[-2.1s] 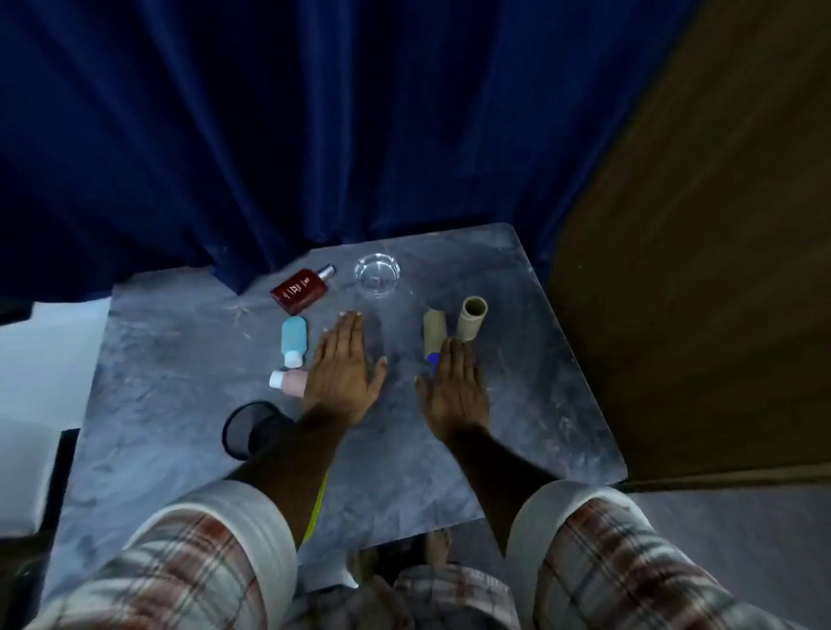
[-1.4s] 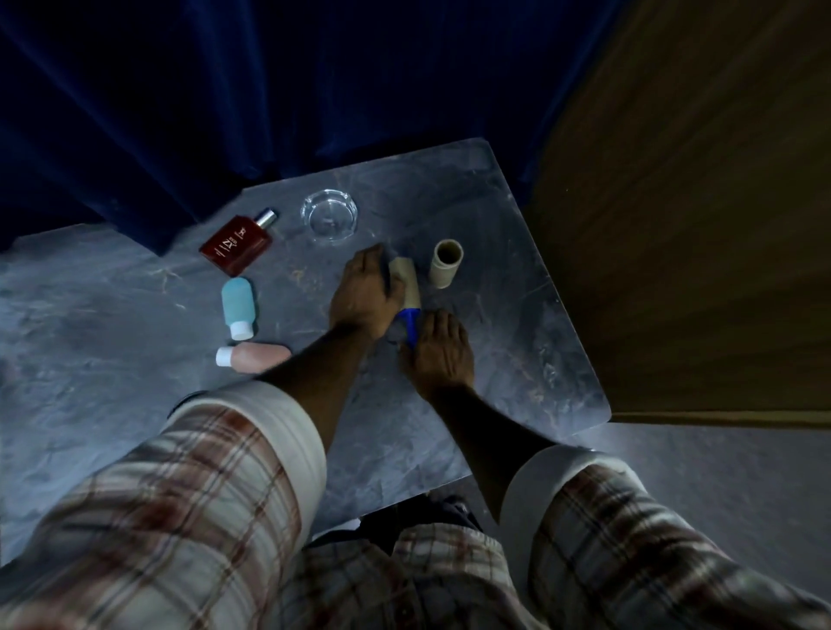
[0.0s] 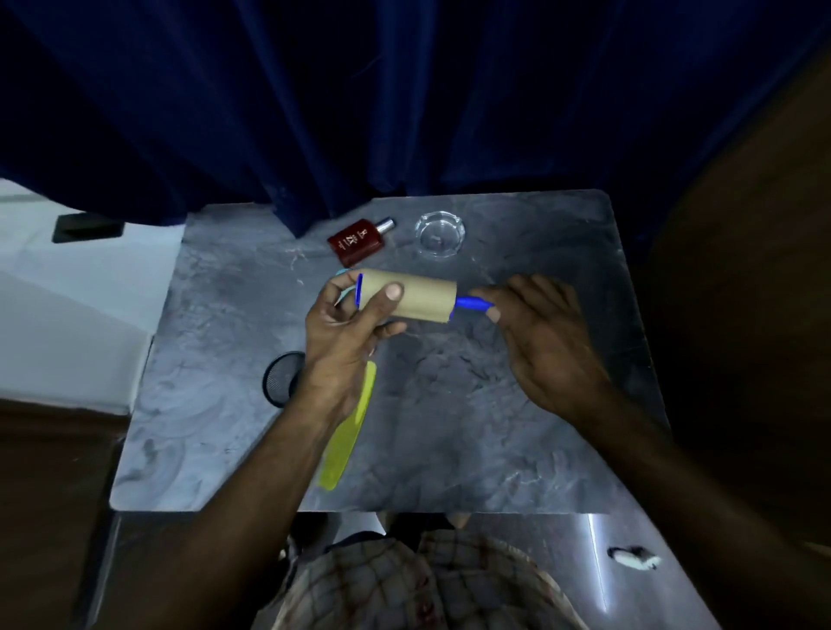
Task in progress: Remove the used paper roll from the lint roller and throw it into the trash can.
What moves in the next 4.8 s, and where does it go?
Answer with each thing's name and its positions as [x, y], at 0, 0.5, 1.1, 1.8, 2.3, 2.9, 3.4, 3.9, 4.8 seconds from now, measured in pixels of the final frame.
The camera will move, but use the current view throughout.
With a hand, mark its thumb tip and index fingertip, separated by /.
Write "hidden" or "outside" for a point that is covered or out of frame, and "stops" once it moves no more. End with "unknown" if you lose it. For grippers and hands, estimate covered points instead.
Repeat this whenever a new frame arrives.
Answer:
blue lint roller handle: [462, 303] [376, 277] [155, 339] outside outside outside outside [47, 555] [32, 512]
plain brown paper roll: [408, 296] [258, 295] outside outside outside outside outside outside outside
left hand: [393, 290]/[373, 277] [243, 300]/[232, 292] outside outside outside outside [124, 625]/[134, 617] [143, 624]/[165, 606] outside/[15, 546]
right hand: [506, 312]/[482, 292] [436, 281]/[412, 257] [209, 341]/[198, 306] outside/[3, 407] outside outside [16, 549]/[20, 541] [71, 538]/[80, 530] [71, 496]/[78, 491]

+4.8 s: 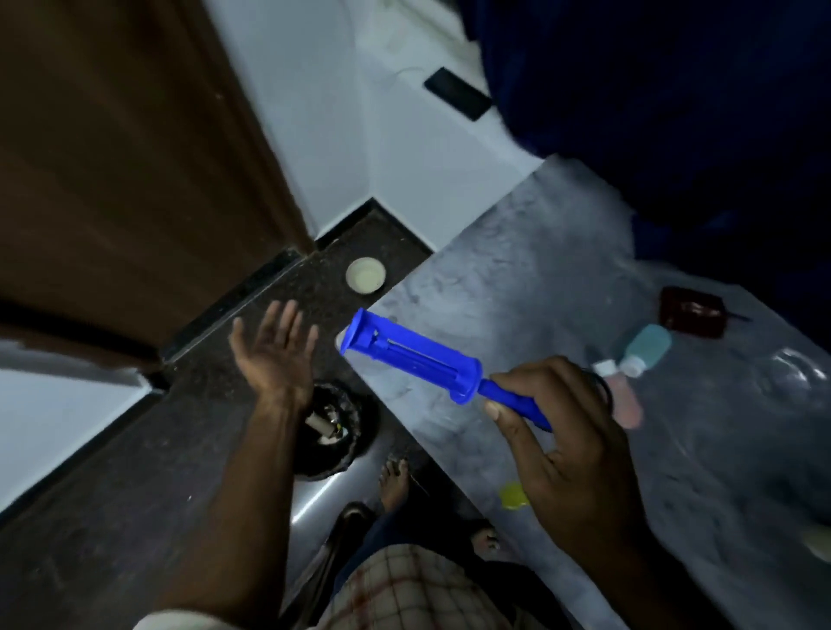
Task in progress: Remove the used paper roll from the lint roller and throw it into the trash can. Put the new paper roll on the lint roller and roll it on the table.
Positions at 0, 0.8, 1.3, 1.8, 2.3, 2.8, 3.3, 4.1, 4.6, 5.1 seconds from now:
blue lint roller handle: [464, 379] outside outside outside outside outside outside outside outside outside
beige paper roll with white stripe: [819, 542] [819, 542] [819, 542] outside outside outside outside outside outside [800, 480]
left hand: [246, 317]/[287, 304] [754, 322]/[783, 332] unknown
right hand: [500, 398]/[496, 393] outside unknown

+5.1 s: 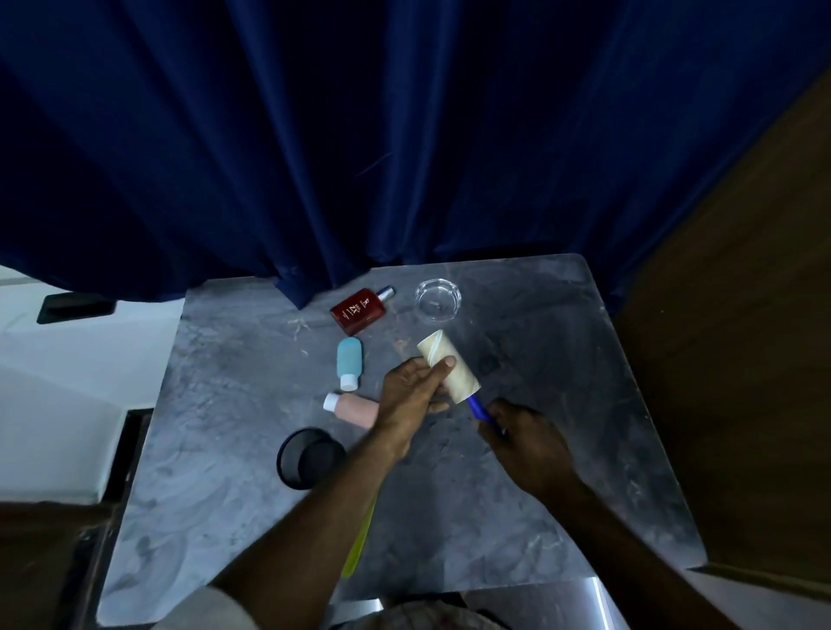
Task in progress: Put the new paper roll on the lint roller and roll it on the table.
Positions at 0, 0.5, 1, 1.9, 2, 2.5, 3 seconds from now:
blue lint roller handle: [474, 403] [469, 395] [463, 402] [558, 403] [571, 407] [579, 409] [527, 391]
beige paper roll with white stripe: [449, 365] [458, 366] [453, 374] [562, 373] [579, 379] [593, 384] [526, 361]
left hand: [456, 365]/[448, 368] [448, 427]/[415, 343] [449, 429]/[416, 346] stops
right hand: [479, 421]/[490, 423] [470, 410]/[481, 411] [467, 434]/[480, 426] [552, 411]/[559, 418] [561, 415]/[568, 421] [570, 419]/[578, 423] [525, 405]/[529, 408]

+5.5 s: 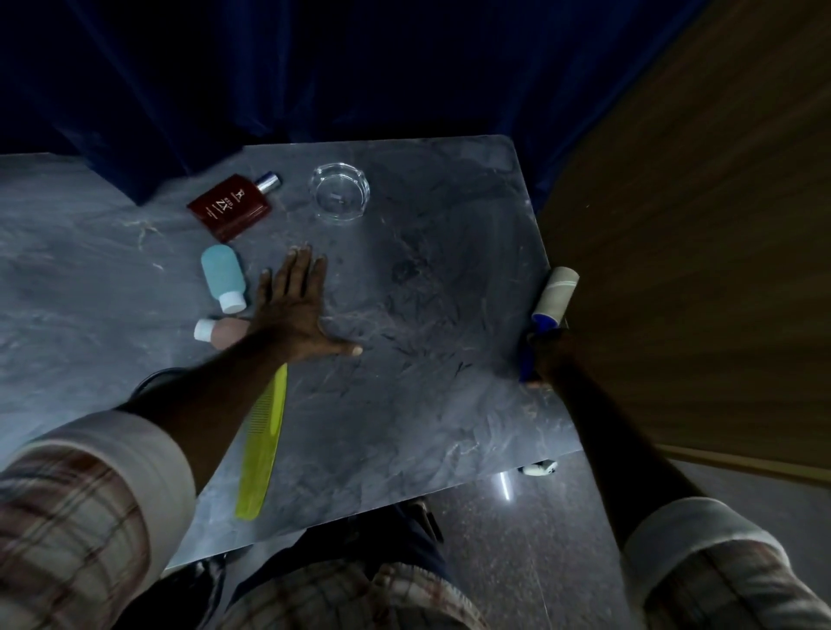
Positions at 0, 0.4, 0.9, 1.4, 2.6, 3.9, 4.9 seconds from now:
blue lint roller handle: [543, 325] [481, 299] [389, 294] [359, 301] [546, 325] [525, 305] [398, 320]
beige paper roll with white stripe: [556, 295] [486, 263] [380, 256] [348, 264] [558, 293] [519, 269] [389, 282]
right hand: [527, 337]/[539, 335] [469, 311]/[480, 310] [380, 310]/[393, 309] [352, 321]/[364, 316] [529, 343]/[536, 345] [520, 327]/[530, 320] [395, 338]/[409, 329]

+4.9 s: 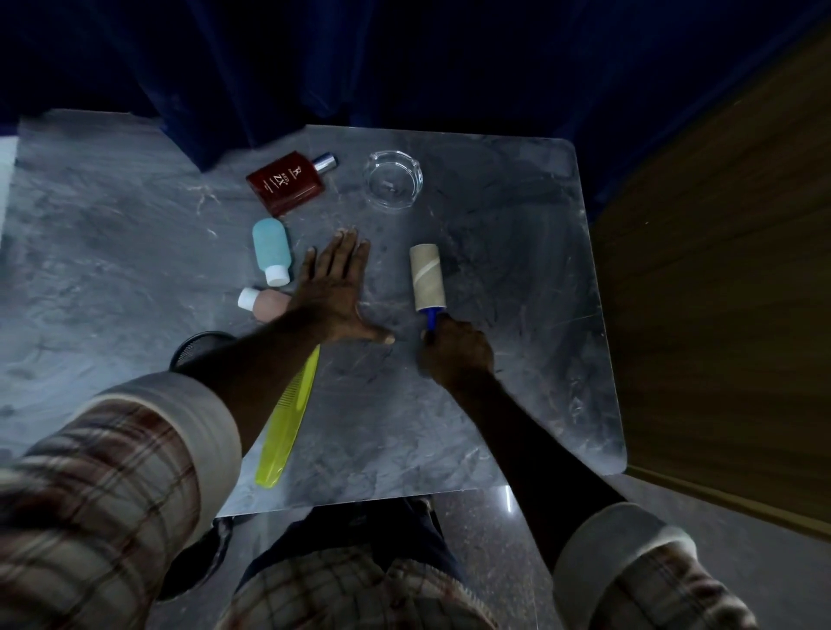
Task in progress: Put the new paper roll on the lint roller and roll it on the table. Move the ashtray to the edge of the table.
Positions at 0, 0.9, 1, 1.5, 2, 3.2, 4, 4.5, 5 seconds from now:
blue lint roller handle: [431, 316] [410, 319] [409, 320] [379, 332] stops
beige paper roll with white stripe: [427, 277] [406, 279] [405, 282] [379, 280] stops
clear glass ashtray: [392, 179] [392, 179] [392, 179] [392, 179] [393, 179] [97, 237] [131, 259] [126, 246] [125, 248]
left hand: [398, 339]/[364, 236] [391, 340]/[362, 237] [388, 335]/[358, 235] [364, 177]/[358, 171] [366, 193]/[372, 189] [52, 259]/[51, 242] [89, 273]/[97, 261] [84, 250]/[90, 241] [123, 345]/[124, 291]
right hand: [430, 333]/[444, 326] [392, 329]/[422, 334] [399, 324]/[434, 331] [434, 183]/[445, 195] [412, 188]/[426, 188] [120, 234]/[153, 249] [165, 271]/[177, 273] [157, 256]/[171, 260] [236, 255]/[251, 272]

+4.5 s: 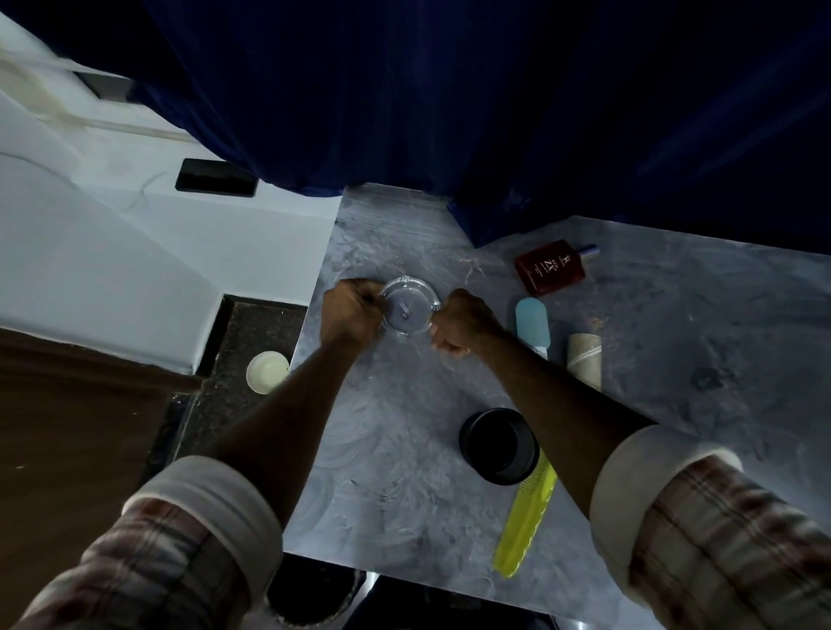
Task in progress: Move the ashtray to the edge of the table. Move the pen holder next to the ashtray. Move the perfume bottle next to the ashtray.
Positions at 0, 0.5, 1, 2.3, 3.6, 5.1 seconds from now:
black mesh pen holder: [499, 446] [499, 446] [486, 433] [388, 377] [400, 363] [400, 363]
red perfume bottle: [551, 268] [551, 268] [551, 268] [551, 268] [576, 258] [483, 298]
left hand: [384, 304]/[388, 297] [424, 403]/[440, 355] [488, 470]/[477, 387] [421, 397]/[362, 355] [587, 283]/[562, 237] [485, 345]/[456, 295]
right hand: [435, 318]/[440, 322] [567, 349]/[568, 365] [520, 446]/[519, 428] [425, 364]/[414, 350] [607, 281]/[603, 289] [483, 317]/[481, 295]

